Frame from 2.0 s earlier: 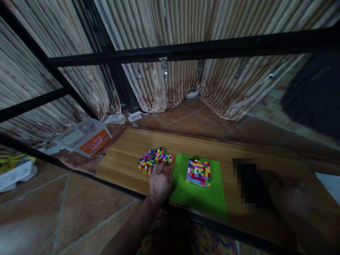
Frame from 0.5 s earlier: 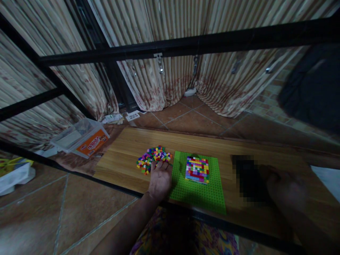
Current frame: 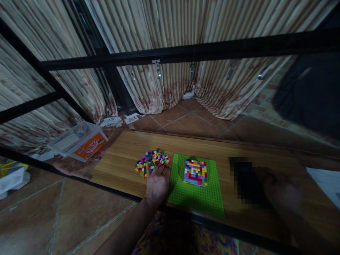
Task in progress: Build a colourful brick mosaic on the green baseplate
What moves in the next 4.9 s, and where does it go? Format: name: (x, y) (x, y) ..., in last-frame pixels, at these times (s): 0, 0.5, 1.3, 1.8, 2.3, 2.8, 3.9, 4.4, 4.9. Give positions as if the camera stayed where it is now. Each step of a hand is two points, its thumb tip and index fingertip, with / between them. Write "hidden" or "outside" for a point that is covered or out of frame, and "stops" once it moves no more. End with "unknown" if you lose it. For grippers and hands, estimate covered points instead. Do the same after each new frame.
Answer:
small white brick: hidden hidden (179, 173) (184, 173) (186, 172) (186, 169) (186, 167) hidden hidden
left hand: (166, 173)/(169, 172) (169, 171)/(173, 169) (180, 174)/(181, 172) (182, 175)/(185, 173) (184, 175)/(187, 172) (183, 172)/(186, 170) (183, 171)/(184, 168) (153, 168)/(156, 165) (157, 166)/(160, 165)

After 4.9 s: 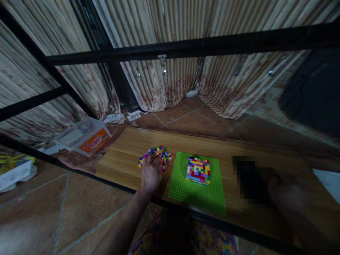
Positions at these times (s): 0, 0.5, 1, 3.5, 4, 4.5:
left hand: (160, 163)/(163, 162) (181, 174)/(185, 172) (187, 174)/(190, 175) (184, 167)/(185, 170) (166, 161)/(166, 161) (174, 164)/(176, 162)

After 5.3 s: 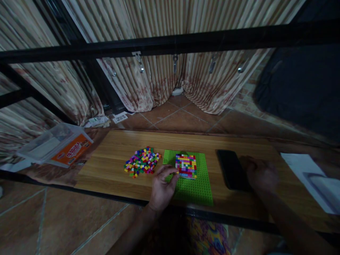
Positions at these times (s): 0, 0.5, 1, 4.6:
left hand: (178, 174)/(179, 172) (178, 173)/(180, 172) (178, 173)/(177, 169) (163, 174)/(166, 174)

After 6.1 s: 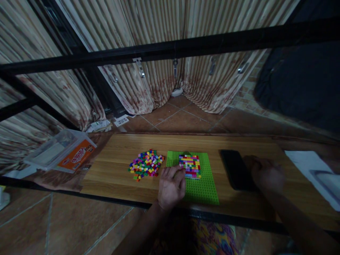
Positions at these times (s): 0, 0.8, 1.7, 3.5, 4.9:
left hand: (183, 177)/(188, 172) (185, 171)/(182, 166) (191, 178)/(180, 162) (186, 174)/(179, 160) (182, 150)/(181, 146)

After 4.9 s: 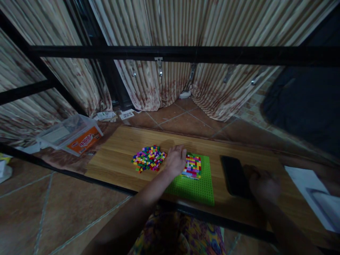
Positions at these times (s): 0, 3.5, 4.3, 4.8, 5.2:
left hand: (185, 149)/(185, 146) (156, 160)/(154, 159) (149, 157)/(153, 161) (147, 156)/(150, 154) (147, 153)/(149, 153)

